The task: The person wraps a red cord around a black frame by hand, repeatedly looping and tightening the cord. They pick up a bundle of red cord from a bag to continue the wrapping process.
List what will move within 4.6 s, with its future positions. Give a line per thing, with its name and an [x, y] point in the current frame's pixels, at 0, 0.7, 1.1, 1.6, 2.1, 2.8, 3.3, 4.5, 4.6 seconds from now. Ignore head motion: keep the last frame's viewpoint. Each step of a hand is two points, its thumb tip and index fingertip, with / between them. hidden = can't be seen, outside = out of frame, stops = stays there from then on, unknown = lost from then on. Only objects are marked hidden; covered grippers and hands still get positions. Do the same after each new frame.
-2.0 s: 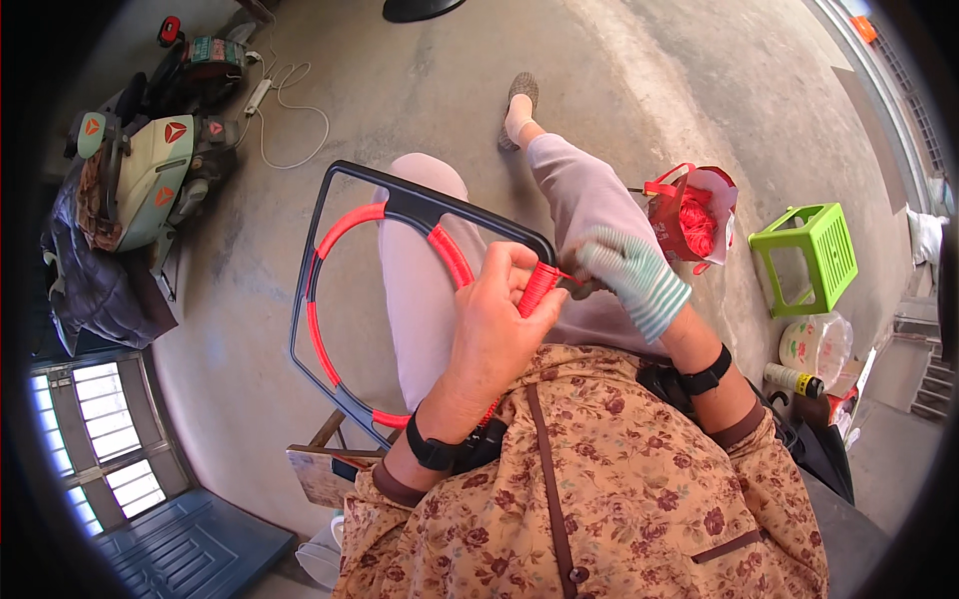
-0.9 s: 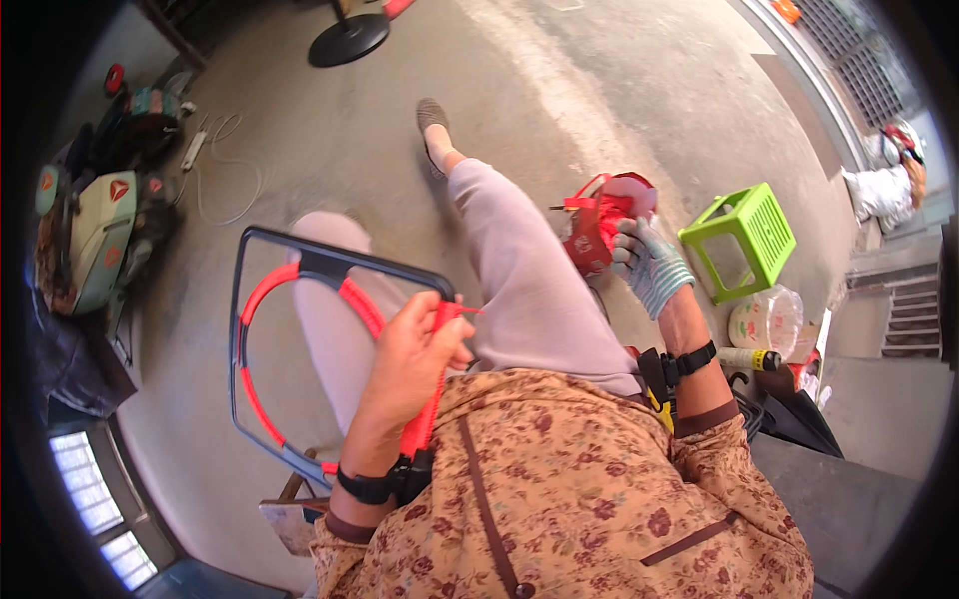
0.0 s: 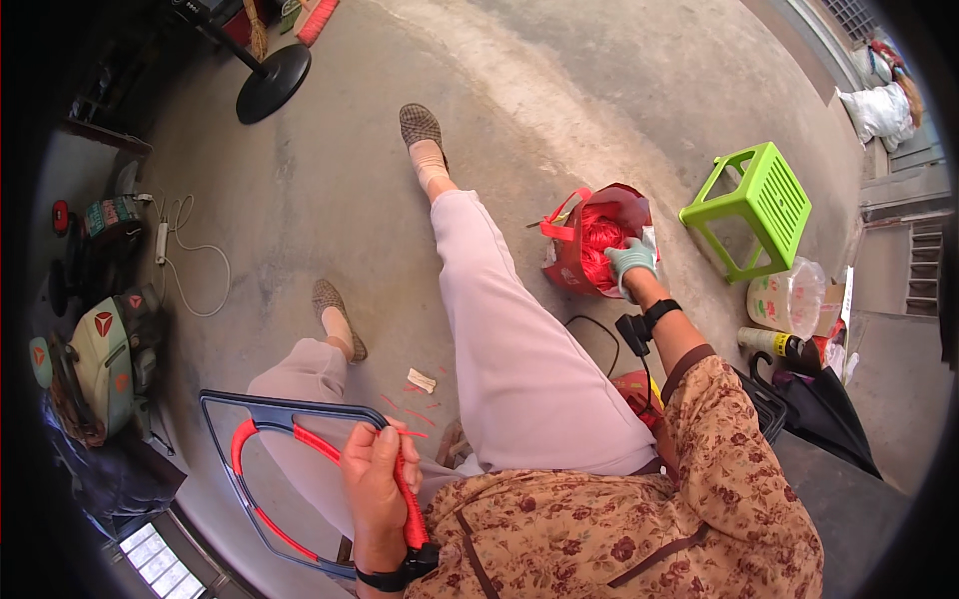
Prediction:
black frame partly wrapped in red cord: [310, 473] [317, 469] [330, 480] [325, 484] [321, 494] [325, 494] [324, 491] [324, 470] [324, 470]
bundle of red cord: [602, 258] [608, 258] [632, 270] [475, 399] [511, 422] [644, 390] [533, 480] [456, 426] [455, 426]
left hand: [383, 425]/[396, 429] [395, 424]/[416, 424] [414, 427]/[407, 438] [489, 440]/[473, 407] [485, 450]/[448, 415] [488, 476]/[499, 478] [482, 494]/[479, 496] [444, 436]/[455, 423] [445, 436]/[455, 422]
right hand: [602, 249]/[612, 242] [609, 269]/[625, 256] [654, 274]/[631, 245] [516, 406]/[492, 344] [510, 397]/[484, 348] [631, 341]/[626, 330] [506, 495]/[505, 471] [452, 430]/[450, 410] [451, 429]/[450, 409]

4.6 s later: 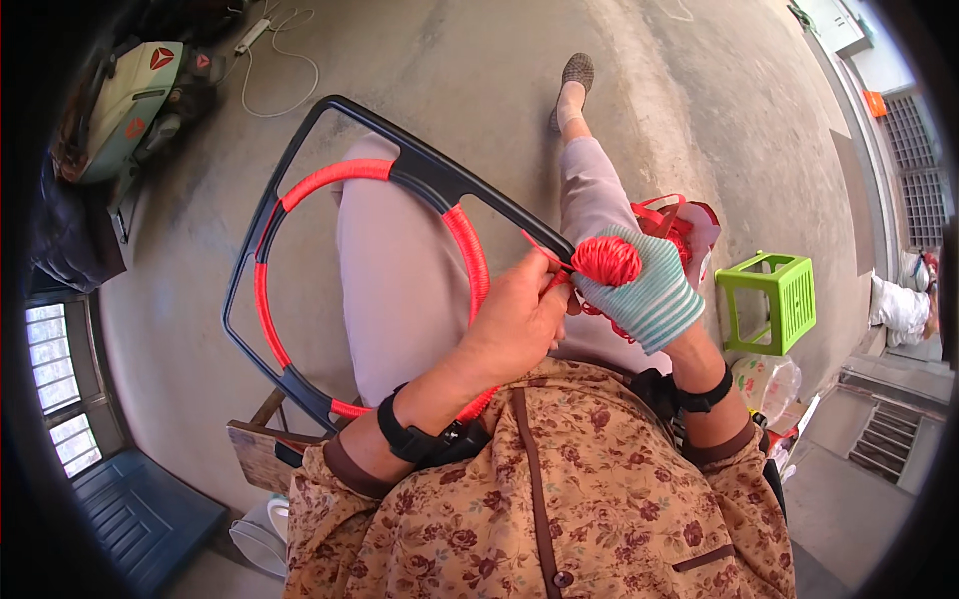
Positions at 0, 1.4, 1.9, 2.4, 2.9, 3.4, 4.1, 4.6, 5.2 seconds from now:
black frame partly wrapped in red cord: [384, 270] [387, 274] [385, 274] [386, 273] [391, 276] [393, 275] [391, 282] [391, 296] [409, 284]
bundle of red cord: [605, 267] [599, 356] [599, 338] [601, 324] [609, 303] [613, 297] [593, 308] [682, 291] [721, 312]
left hand: [568, 283]/[577, 277] [557, 253]/[573, 280] [555, 254]/[571, 280] [572, 264]/[568, 287] [567, 265]/[560, 272] [570, 272]/[564, 285] [566, 276]/[560, 290] [537, 255]/[522, 279] [569, 276]/[559, 287]
right hand: [582, 277]/[585, 260] [575, 364]/[590, 341] [579, 342]/[592, 318] [574, 332]/[587, 303] [569, 293]/[563, 290] [583, 294]/[586, 273] [573, 307]/[581, 289] [721, 256]/[705, 257] [751, 298]/[733, 290]

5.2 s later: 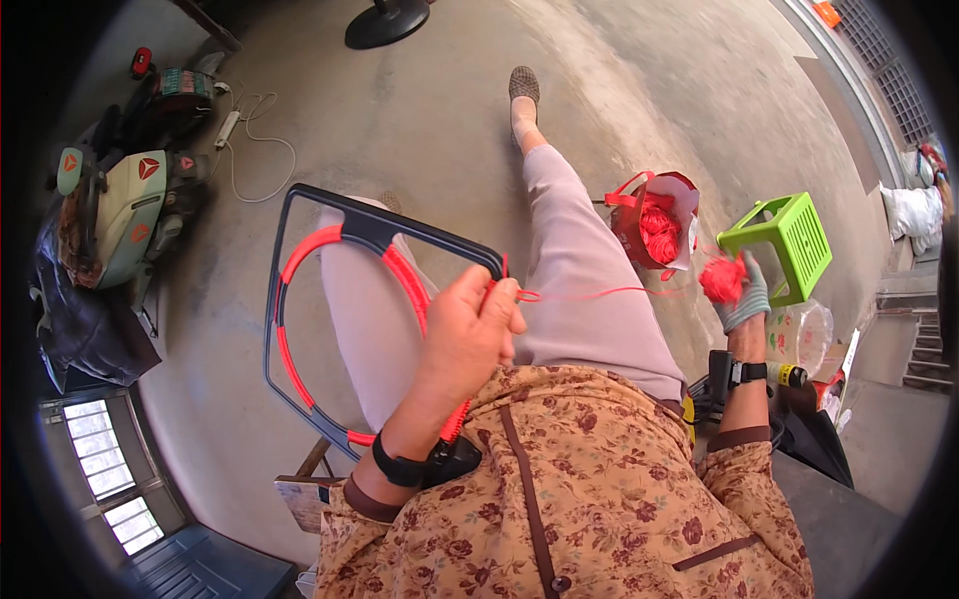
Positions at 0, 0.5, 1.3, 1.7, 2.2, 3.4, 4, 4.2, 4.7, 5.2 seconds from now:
bundle of red cord: [724, 279] [466, 233] [480, 263] [481, 260] [684, 212] [600, 294] [576, 282] [572, 287] [574, 272] [564, 282]
left hand: [515, 282]/[512, 295] [496, 282]/[448, 232] [492, 307]/[469, 313] [489, 300]/[468, 309] [504, 306]/[488, 307] [512, 292]/[530, 316] [506, 291]/[525, 312] stops
right hand: [750, 255]/[731, 253] [507, 258]/[486, 231] [548, 269]/[532, 255] [523, 303]/[502, 271] [720, 205]/[680, 178] [574, 303]/[556, 271] [541, 287]/[545, 272] [534, 300]/[535, 279] [536, 274]/[537, 265] [527, 283]/[536, 283]

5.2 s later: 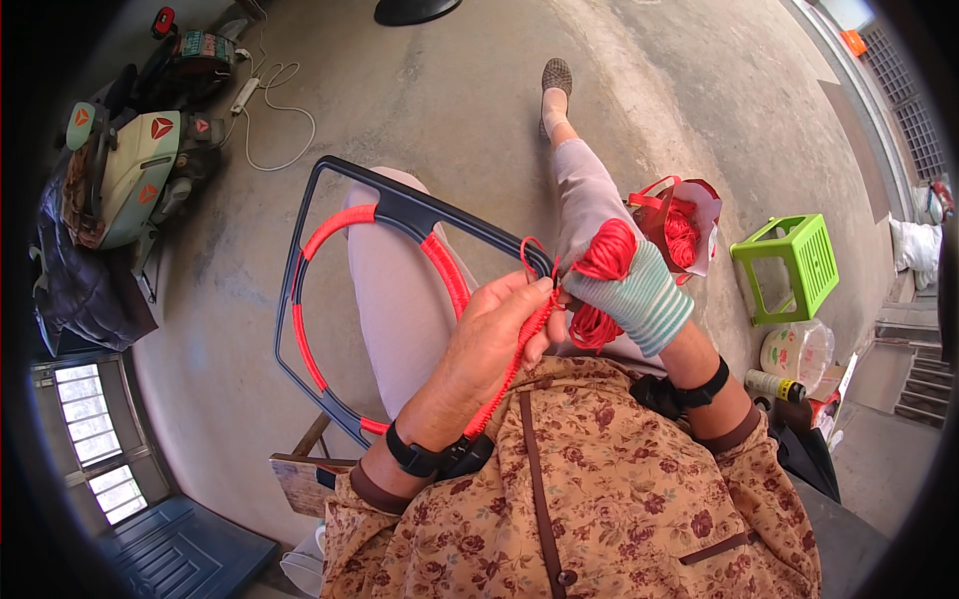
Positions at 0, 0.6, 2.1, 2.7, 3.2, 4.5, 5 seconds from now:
bundle of red cord: [602, 274] [584, 299] [607, 287] [595, 344] [615, 286] [614, 326] [685, 307]
right hand: [567, 272]/[572, 273] [568, 296]/[575, 289] [573, 277]/[563, 265] [587, 335]/[573, 308] [582, 299]/[588, 283] [587, 325]/[572, 313] [667, 312]/[668, 310]

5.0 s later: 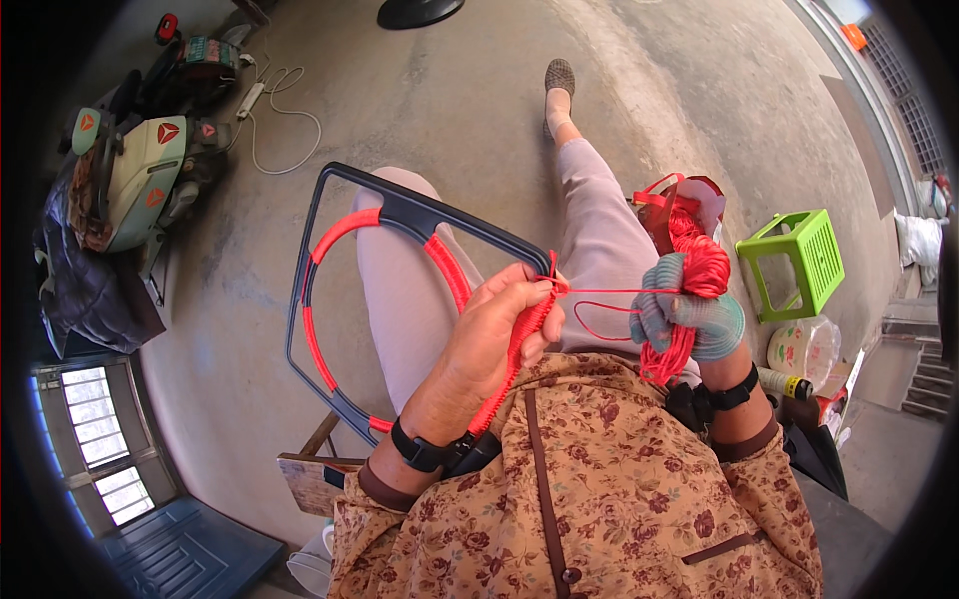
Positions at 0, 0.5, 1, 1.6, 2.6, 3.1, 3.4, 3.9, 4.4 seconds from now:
bundle of red cord: [688, 299] [701, 296] [692, 352] [684, 327] [673, 286] [619, 286] [614, 274] [618, 251] [604, 261]
left hand: [540, 279]/[558, 284] [560, 291]/[562, 289] [562, 281]/[564, 294] [559, 262]/[567, 287] [558, 270]/[556, 284] [547, 263]/[556, 288] [548, 266]/[553, 291] stops
right hand: [670, 304]/[671, 304] [700, 281]/[696, 296] [634, 357]/[640, 363] [620, 343]/[634, 329] [652, 268]/[654, 264] [582, 280]/[579, 267] [572, 272]/[575, 267] [577, 250]/[582, 243] [566, 271]/[568, 257]

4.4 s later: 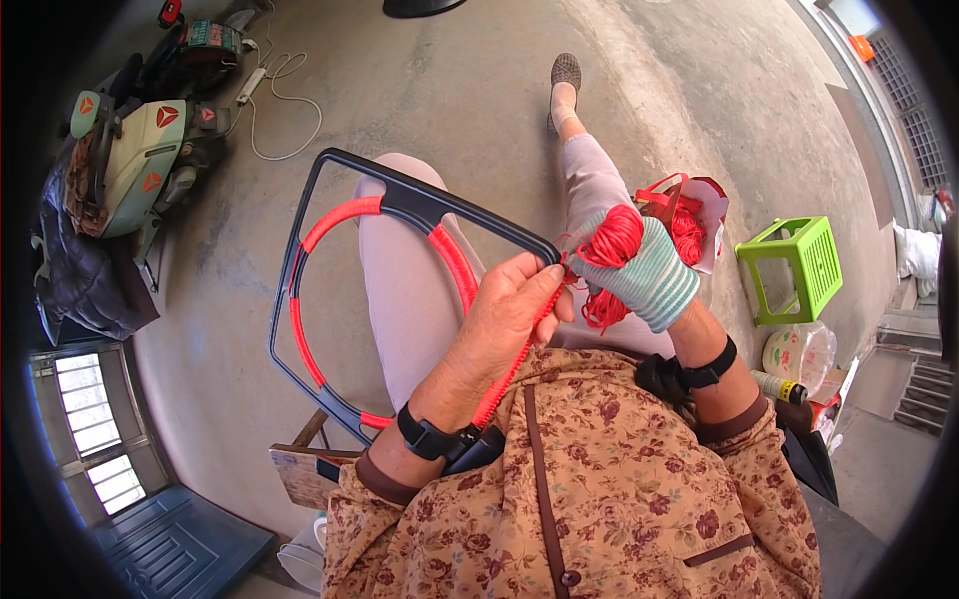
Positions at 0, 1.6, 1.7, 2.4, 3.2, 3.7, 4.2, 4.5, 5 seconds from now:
bundle of red cord: [611, 258] [638, 262] [634, 265] [671, 255] [508, 256] [481, 242] [485, 242] [608, 201] [595, 278]
left hand: [558, 263]/[570, 281] [563, 265]/[562, 281] [563, 267]/[562, 282] [559, 266]/[557, 283] [581, 284]/[584, 300] [587, 288]/[581, 309] [584, 278]/[585, 295] [569, 269]/[569, 288] [584, 279]/[586, 290]
right hand: [572, 266]/[575, 252] [602, 238]/[614, 243] [605, 236]/[617, 241] [664, 224]/[658, 217] [533, 285]/[499, 211] [515, 240]/[494, 205] [488, 278]/[487, 220] [596, 178]/[587, 152] [581, 295]/[593, 265]

